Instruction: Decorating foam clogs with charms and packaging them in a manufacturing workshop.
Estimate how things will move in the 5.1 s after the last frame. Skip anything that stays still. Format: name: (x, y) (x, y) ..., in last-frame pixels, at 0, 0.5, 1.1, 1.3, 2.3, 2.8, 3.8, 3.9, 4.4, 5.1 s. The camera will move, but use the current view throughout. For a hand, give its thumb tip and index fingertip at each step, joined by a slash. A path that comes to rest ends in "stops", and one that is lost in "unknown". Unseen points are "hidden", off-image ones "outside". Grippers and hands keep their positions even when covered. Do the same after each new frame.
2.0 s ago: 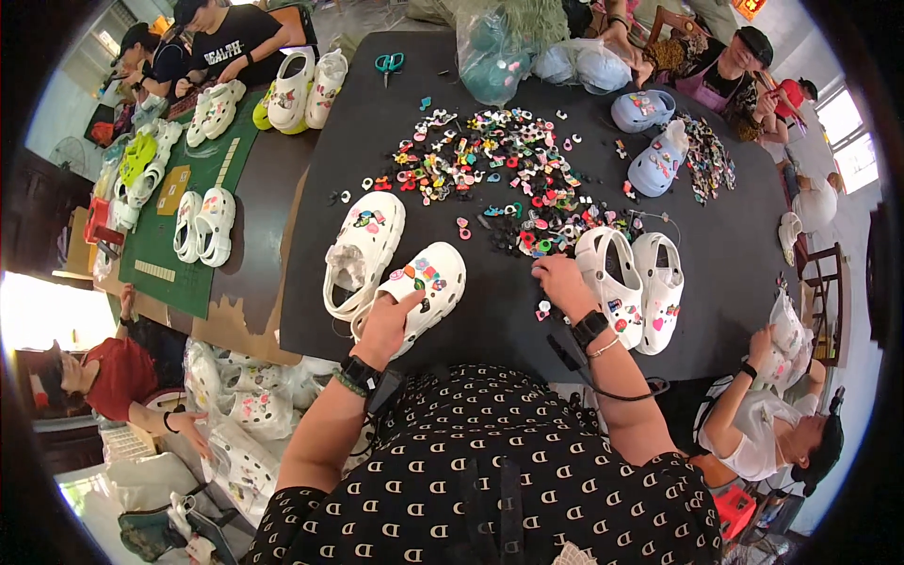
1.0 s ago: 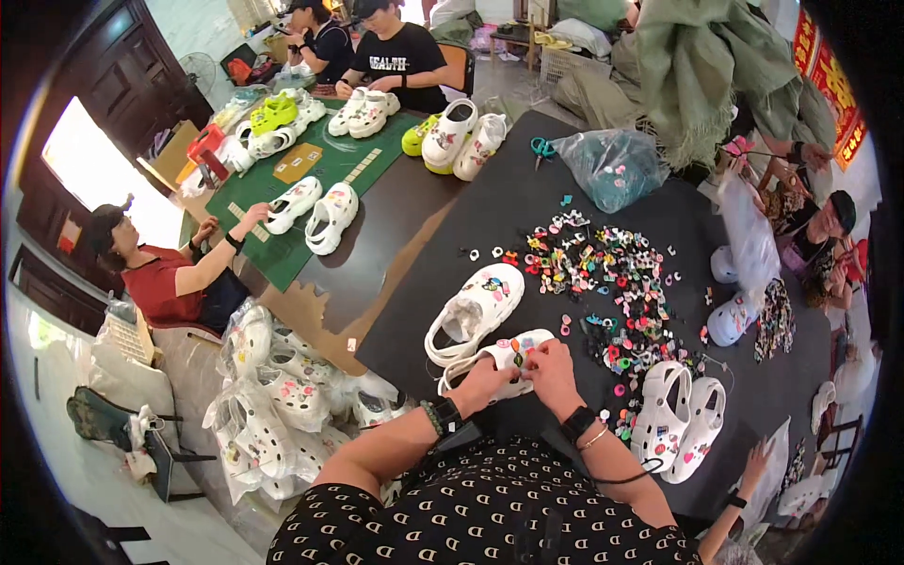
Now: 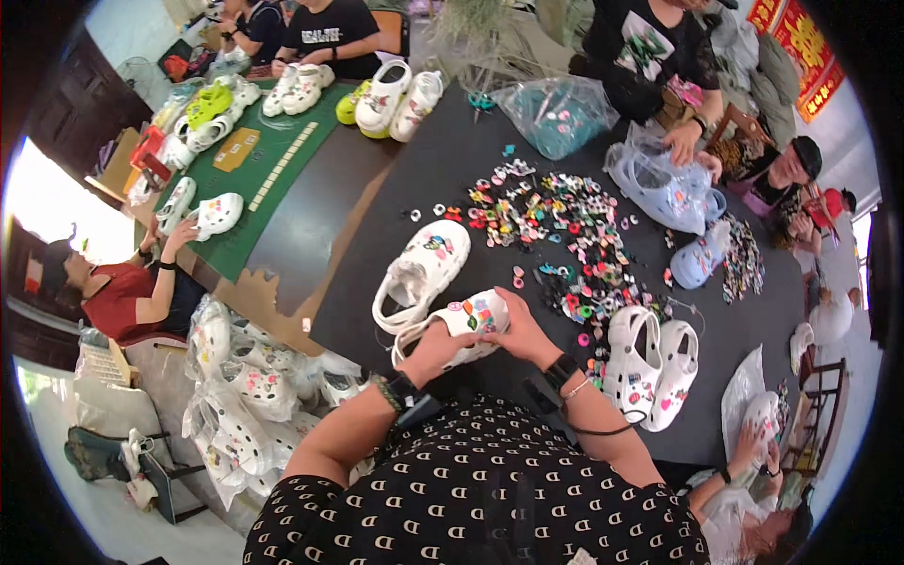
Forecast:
white clog with colorful flower charms: (459, 328) (467, 339) (460, 350) (462, 357) stops
white clog with cartoon charms: (422, 271) (431, 266) (459, 290) stops
left hand: (479, 336)/(477, 328) (423, 279)/(421, 283) (447, 310)/(433, 302) (449, 325)/(436, 314) (465, 298)/(442, 302) stops
right hand: (486, 340)/(501, 290) (501, 359)/(519, 309) (489, 373)/(504, 328) (526, 372)/(527, 358) (552, 312)/(560, 309) (549, 316)/(556, 309) (476, 317)/(480, 310) (474, 317)/(479, 313) (474, 312)/(482, 316) (476, 308)/(490, 284)

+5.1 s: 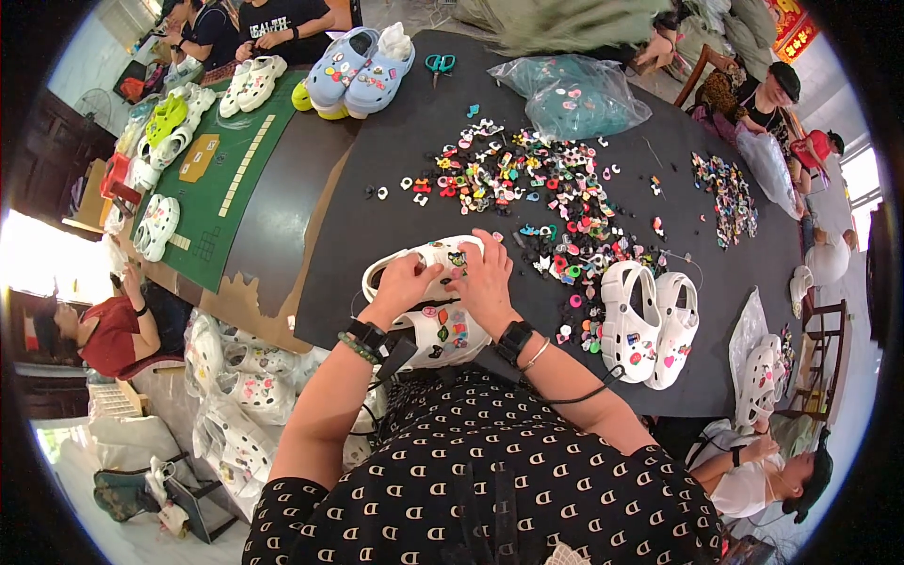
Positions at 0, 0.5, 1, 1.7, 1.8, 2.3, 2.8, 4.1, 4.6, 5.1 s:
white clog with colorful flower charms: (442, 333) (442, 333) (442, 333) (442, 333) (442, 333) (442, 333) (429, 331) (198, 241) stops
white clog with cartoon charms: (435, 268) (427, 268) (429, 266) (428, 267) (426, 267) (446, 268) (436, 269) (230, 193) stops
left hand: (440, 268)/(418, 276) (448, 280)/(423, 276) (447, 281)/(423, 274) (447, 282)/(427, 272) (447, 278)/(427, 269) (424, 305)/(407, 281) (389, 319)/(387, 306) (323, 242)/(317, 234) (569, 300)/(584, 275) (657, 333)/(669, 297)
right hand: (453, 280)/(463, 253) (454, 276)/(455, 240) (455, 277)/(455, 249) (454, 275)/(454, 251) (454, 273)/(453, 250) (485, 278)/(487, 250) (511, 313)/(516, 290) (509, 317)/(515, 294) (625, 320)/(629, 310) (662, 372)/(667, 372)

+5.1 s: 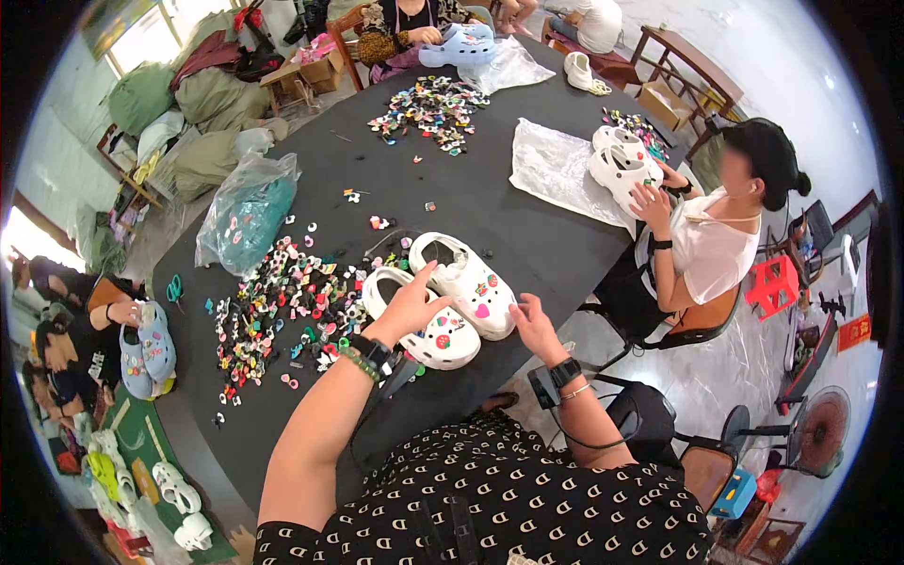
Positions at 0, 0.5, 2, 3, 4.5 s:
white clog with strawberry and round charms: (424, 322) (424, 321) (300, 466) (293, 473) (304, 464)
white clog with pink heart charm: (465, 284) (462, 284) (254, 442) stops
left hand: (449, 305)/(433, 264) (458, 292)/(440, 274) (257, 455)/(258, 461) (268, 479)/(283, 478) (298, 456)/(305, 444)
right hand: (512, 307)/(523, 295) (497, 317)/(509, 297) (385, 326)/(386, 318) (388, 312)/(384, 296) (307, 444)/(303, 439)

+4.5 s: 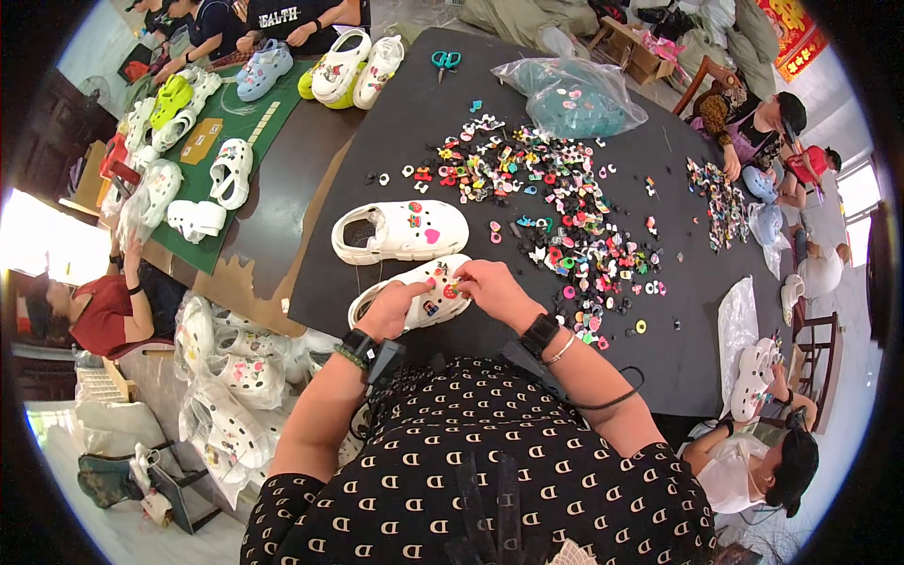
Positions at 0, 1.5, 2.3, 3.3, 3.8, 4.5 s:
left hand: (430, 284)/(439, 282) (434, 290)/(438, 285) (402, 303)/(393, 313) (396, 220)/(388, 233) (415, 218)/(393, 229) (405, 219)/(390, 230)
right hand: (459, 288)/(458, 280) (448, 283)/(444, 253) (583, 292)/(584, 290) (620, 289)/(627, 288) (585, 239)/(585, 235) (458, 235)/(460, 228)

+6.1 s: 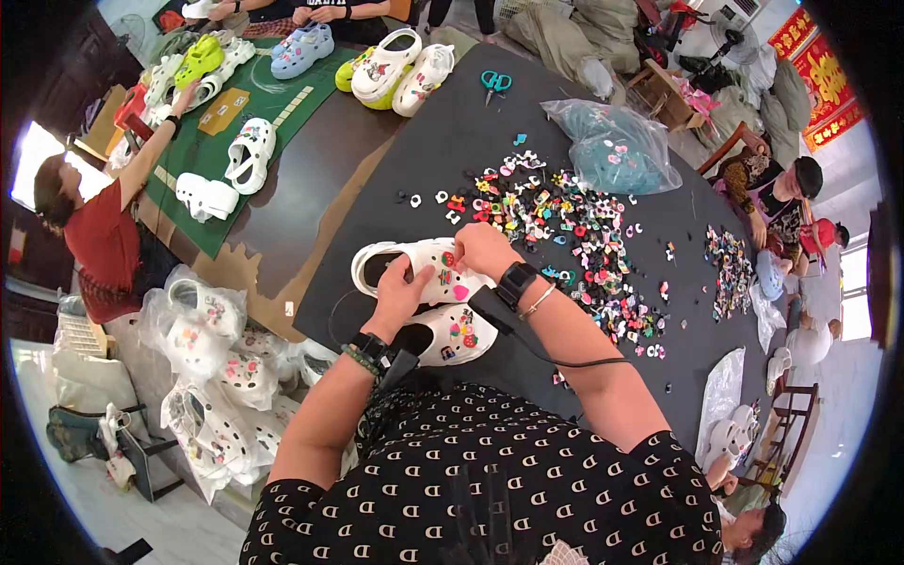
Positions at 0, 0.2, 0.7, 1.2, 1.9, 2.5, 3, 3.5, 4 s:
white clog with strawberry and round charms: (446, 336) (446, 336) (446, 336) (446, 336) (446, 336) (446, 336) (446, 336) (446, 336) (426, 326)
white clog with pink heart charm: (427, 271) (425, 273) (424, 276) (426, 277) (428, 276) (425, 276) (428, 263) (426, 267) (398, 272)
left hand: (430, 271)/(423, 265) (430, 274)/(424, 269) (429, 279)/(421, 273) (427, 280)/(420, 275) (429, 280)/(421, 268) (427, 279)/(419, 272) (425, 277)/(407, 259) (405, 332)/(393, 276) (396, 311)/(387, 305)
right hand: (459, 273)/(462, 261) (463, 267)/(456, 227) (457, 278)/(454, 239) (451, 277)/(455, 240) (457, 273)/(459, 241) (451, 270)/(458, 243) (495, 277)/(498, 260) (521, 333)/(528, 312) (521, 331)/(528, 312)

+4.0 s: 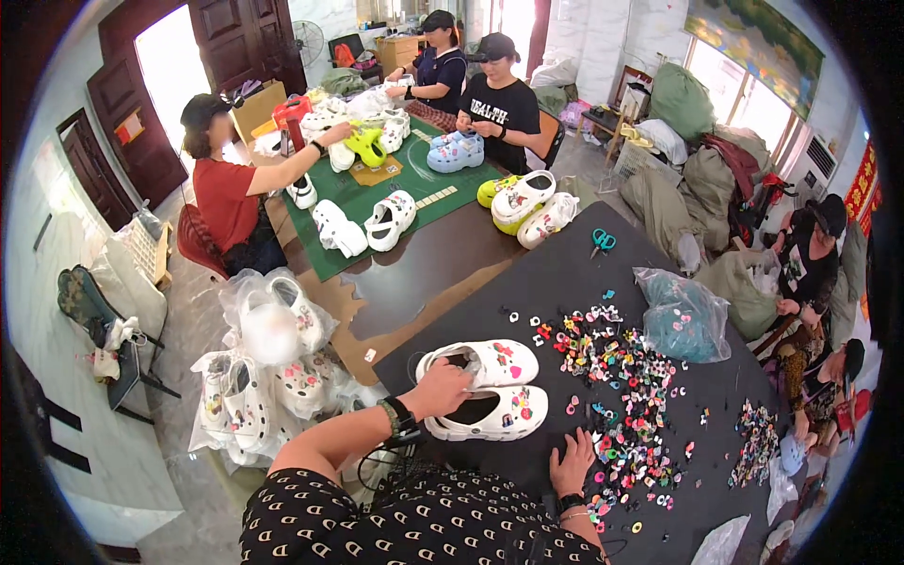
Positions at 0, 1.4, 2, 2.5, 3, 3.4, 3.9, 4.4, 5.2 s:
white clog with strawberry and round charms: (487, 412) (350, 314) stops
white clog with pink heart charm: (482, 364) (410, 269) stops
pair of white clogs in a clear plastic bag: (277, 316) (282, 316) (270, 323) (337, 386) (326, 379) (343, 400) (328, 365) (594, 452) (696, 502)
left hand: (467, 394)/(461, 386) (299, 347)/(273, 329) (219, 307)/(218, 299) (327, 377)/(314, 377) (392, 371)/(370, 353) (406, 388)/(396, 356) (410, 420)/(415, 374) (538, 484)/(593, 435) (442, 362)/(442, 340)
right hand: (556, 452)/(569, 438) (566, 455)/(577, 440) (561, 453)/(573, 439) (567, 455)/(579, 441) (547, 450)/(562, 436) (544, 448)/(557, 434) (522, 440)/(550, 396) (576, 493)/(619, 426) (742, 453)/(749, 438)

